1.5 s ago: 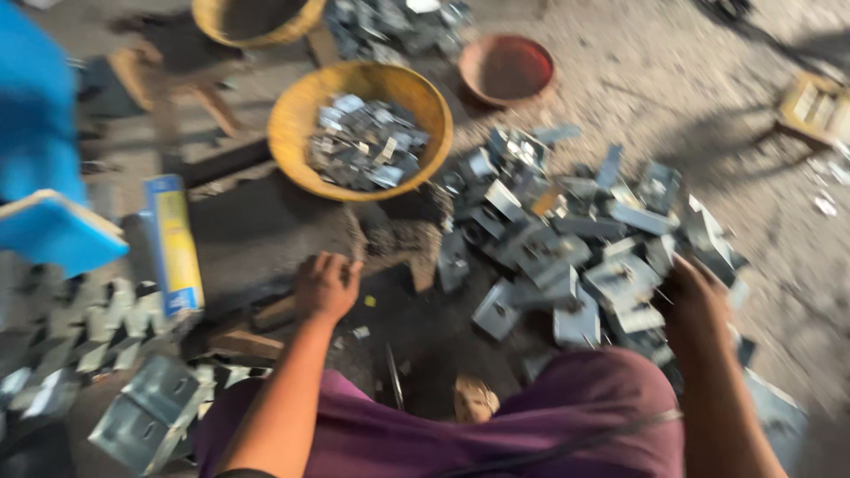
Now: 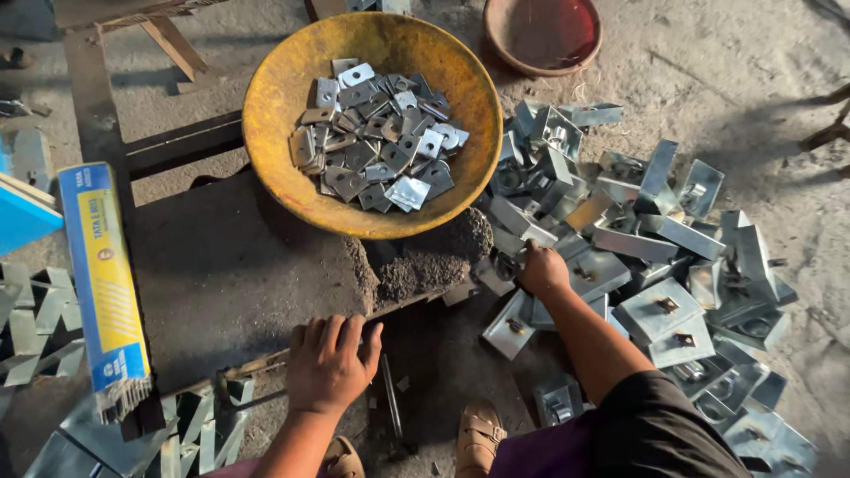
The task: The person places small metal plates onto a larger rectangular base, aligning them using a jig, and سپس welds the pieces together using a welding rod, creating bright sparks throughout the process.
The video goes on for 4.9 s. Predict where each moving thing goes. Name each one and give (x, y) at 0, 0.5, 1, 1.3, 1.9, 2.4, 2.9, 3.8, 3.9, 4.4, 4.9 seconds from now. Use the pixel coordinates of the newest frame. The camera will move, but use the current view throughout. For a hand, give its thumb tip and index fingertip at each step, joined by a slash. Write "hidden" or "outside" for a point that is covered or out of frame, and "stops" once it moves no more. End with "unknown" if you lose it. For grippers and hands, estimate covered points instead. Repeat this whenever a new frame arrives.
rectangular metal lock box with ring: hidden (509, 326) (520, 353) (474, 376) (288, 315) (299, 284) (300, 330) (304, 329) (301, 332) stops
left hand: (379, 325)/(358, 324) (381, 338)/(360, 339) (400, 360)/(376, 353) (360, 409)/(397, 409) (217, 400)/(195, 336) (266, 375)/(244, 355) (252, 414)/(235, 400) (231, 397)/(211, 381) (228, 398)/(209, 381) (230, 395)/(214, 383) (237, 392)/(219, 382)
right hand: (521, 266)/(529, 246) (514, 315)/(520, 302) (573, 369)/(558, 323) (540, 380)/(525, 321) (392, 355)/(338, 291) (383, 298)/(380, 272) (361, 352)/(362, 309) (431, 184)/(425, 158) (419, 179)/(410, 150) (363, 189)/(387, 157) (381, 199)/(369, 167)

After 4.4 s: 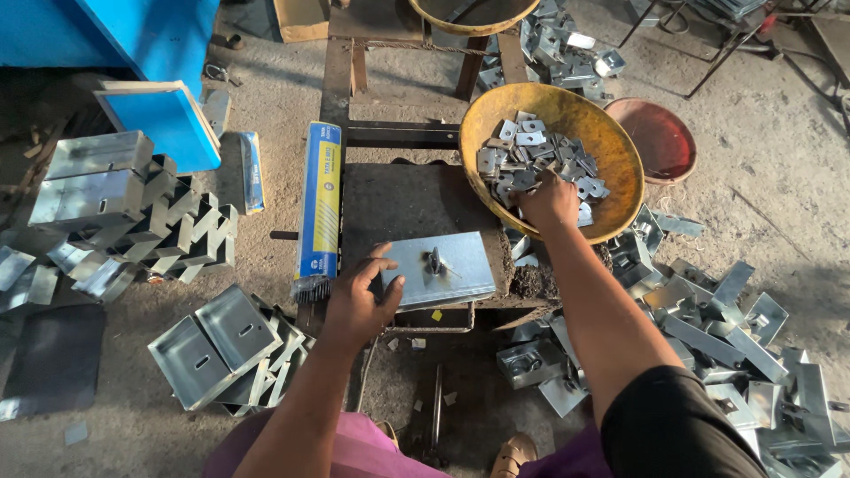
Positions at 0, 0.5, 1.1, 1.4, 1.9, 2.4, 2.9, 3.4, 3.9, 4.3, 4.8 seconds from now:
small metal plate with hole: hidden hidden (533, 201) (445, 323) (464, 337) (384, 348) (410, 347) (428, 347) (410, 328) stops
welding electrode holder with rod: hidden hidden hidden hidden hidden (728, 477) (756, 427) (773, 301) (529, 364) (514, 375) (514, 369)
left hand: (400, 279)/(391, 267) (405, 279)/(395, 267) (401, 278)/(392, 269) (415, 275)/(462, 284) (456, 312)/(455, 312) (412, 291)/(408, 285) (425, 306)/(409, 288) (419, 303)/(410, 309) (405, 299)/(404, 310) stops
right hand: (512, 194)/(537, 179) (516, 210)/(515, 184) (537, 197)/(539, 190) (484, 285)/(481, 277) (519, 324)/(521, 297) (719, 437)/(727, 427) (770, 419)/(804, 404) (730, 317)/(773, 285) (487, 396)/(529, 347) (479, 401)/(521, 347) (482, 395)/(521, 345)

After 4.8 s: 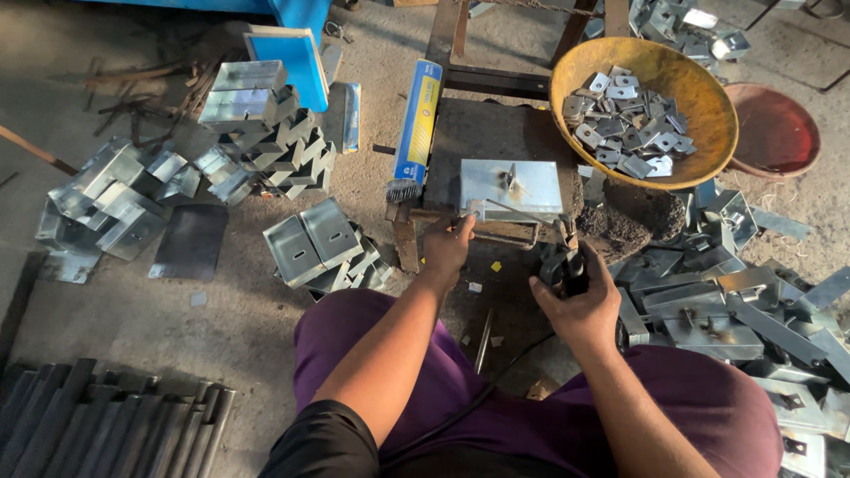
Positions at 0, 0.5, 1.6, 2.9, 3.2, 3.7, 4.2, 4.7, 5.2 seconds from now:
welding electrode holder with rod: (567, 262) (564, 265) (573, 263) (568, 265) (594, 252) (471, 285) (466, 277) stops
left hand: (472, 219)/(470, 227) (471, 219)/(472, 230) (468, 231)/(467, 223) (467, 224)/(469, 228) (470, 224)/(471, 230) (516, 304)/(517, 293) (514, 306)/(516, 296) (518, 306)/(520, 295) (512, 308)/(513, 297)
right hand: (536, 280)/(576, 243) (534, 282)/(574, 246) (544, 281)/(566, 252) (541, 281)/(561, 250) (572, 254)/(591, 231) (477, 306)/(480, 270) (470, 292)/(468, 259) (479, 293)/(473, 262) (472, 291)/(468, 257)

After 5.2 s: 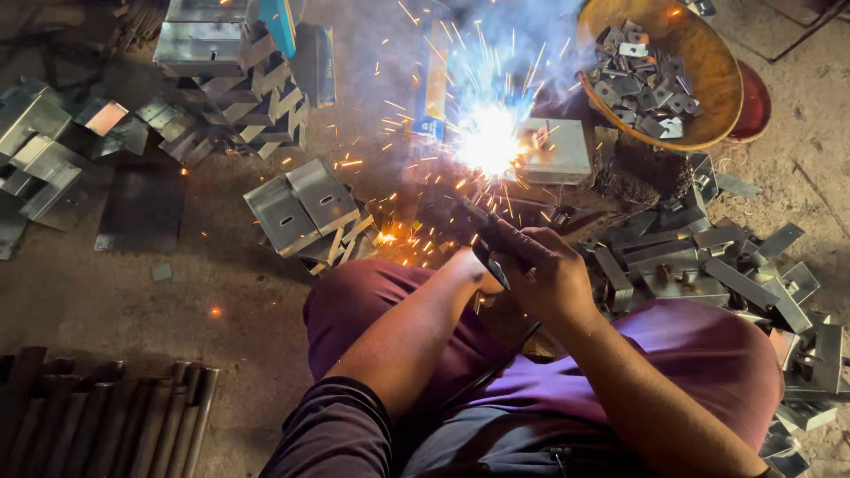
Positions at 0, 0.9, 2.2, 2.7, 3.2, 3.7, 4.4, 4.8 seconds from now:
rectangular metal lock box with ring: (545, 151) (545, 151) (588, 150) (623, 159) (610, 155) (613, 153) (609, 135) (609, 135)
small metal plate with hole: hidden hidden (552, 170) (658, 120) (636, 114) (648, 121) (634, 105) (634, 105)
small metal plate with hole: hidden hidden hidden hidden hidden hidden (523, 236) (526, 185)
welding electrode holder with rod: (499, 239) (541, 218) (723, 245) (713, 241) (706, 230) (700, 224) (685, 223) (672, 220)
left hand: (516, 277)/(516, 266) (505, 287)/(502, 276) (530, 140)/(525, 138) (576, 131)/(535, 115) (520, 199)/(524, 115) (520, 170)/(496, 129) (524, 242)/(522, 221) (517, 183)/(512, 183)
right hand: (501, 256)/(501, 220) (544, 239)/(543, 214) (751, 235)/(729, 234) (738, 230)/(717, 235) (730, 218)/(709, 223) (709, 215)/(703, 206) (685, 219)/(687, 206) (669, 223)/(678, 203)

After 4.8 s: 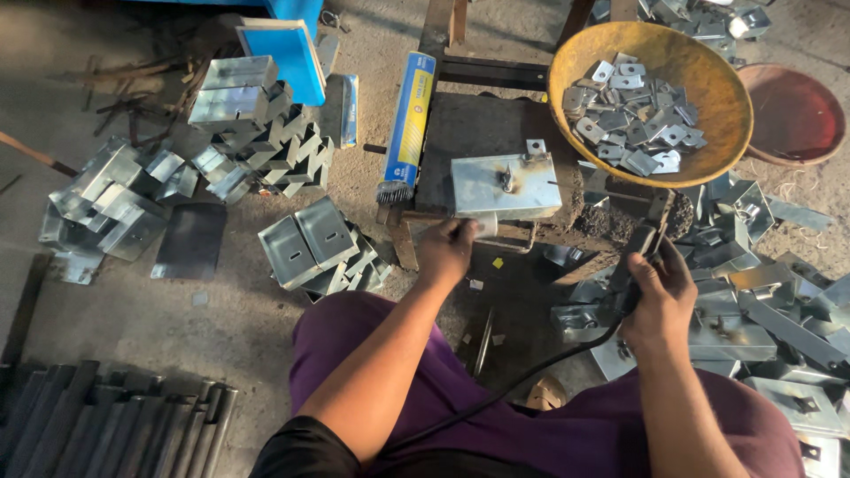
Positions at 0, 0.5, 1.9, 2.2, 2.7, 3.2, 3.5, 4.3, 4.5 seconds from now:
small metal plate with hole: (485, 224) (475, 207) (479, 211) (479, 215) (482, 216) (488, 217) (479, 217) stops
welding electrode holder with rod: (641, 252) (579, 250) (577, 265) (579, 271) (580, 279) (591, 283) (571, 267) (473, 283) (471, 284)
left hand: (475, 224)/(473, 223) (476, 216)/(479, 228) (484, 225)/(483, 237) (485, 227)/(488, 236) (489, 226)/(491, 237) (487, 234)/(489, 239) (533, 279)/(530, 278) (542, 330)/(544, 318) (545, 330)/(547, 319)
right hand: (634, 257)/(651, 232) (557, 277)/(595, 232) (559, 283)/(585, 246) (565, 283)/(587, 251) (567, 289)/(588, 256) (584, 275)/(595, 273) (563, 309)/(598, 253) (490, 306)/(483, 284) (491, 307)/(481, 285)

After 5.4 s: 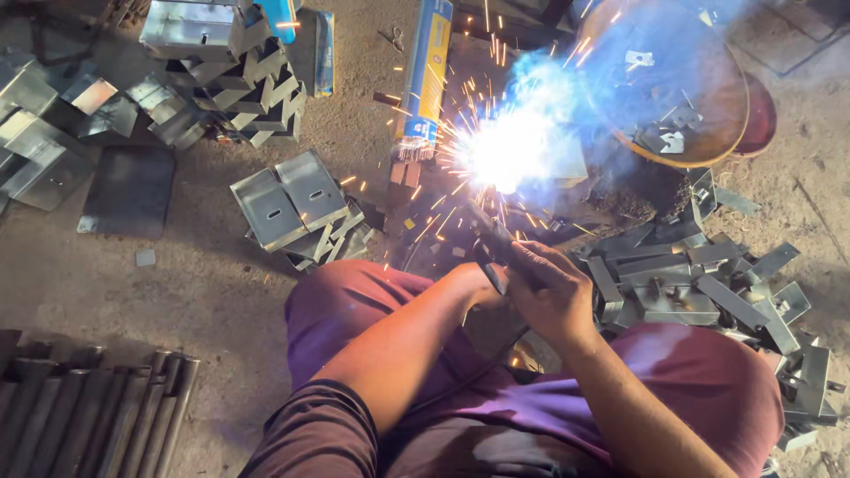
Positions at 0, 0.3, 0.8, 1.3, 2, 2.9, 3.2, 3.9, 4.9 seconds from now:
rectangular metal lock box with ring: (542, 157) (542, 157) (542, 157) (542, 157) (546, 148) outside hidden hidden hidden
rectangular metal lock box: hidden hidden hidden (553, 297) (553, 297) (553, 297) (553, 297) (553, 297) (565, 283)
welding electrode holder with rod: (502, 248) (504, 259) (503, 246) (799, 289) (675, 474) hidden hidden hidden hidden
left hand: (520, 293)/(525, 284) (520, 290)/(527, 281) (527, 276)/(535, 266) (524, 189)/(524, 181) (535, 129)/(530, 141) (823, 62)/(793, 78) (560, 168)/(551, 163) (528, 195)/(509, 195) (546, 191)/(528, 182)
right hand: (512, 272)/(517, 245) (515, 273)/(518, 245) (512, 265)/(515, 240) outside/(800, 285) (704, 466)/(657, 455) outside/(755, 477) outside/(836, 467) (609, 289)/(612, 297) (584, 242)/(590, 250)

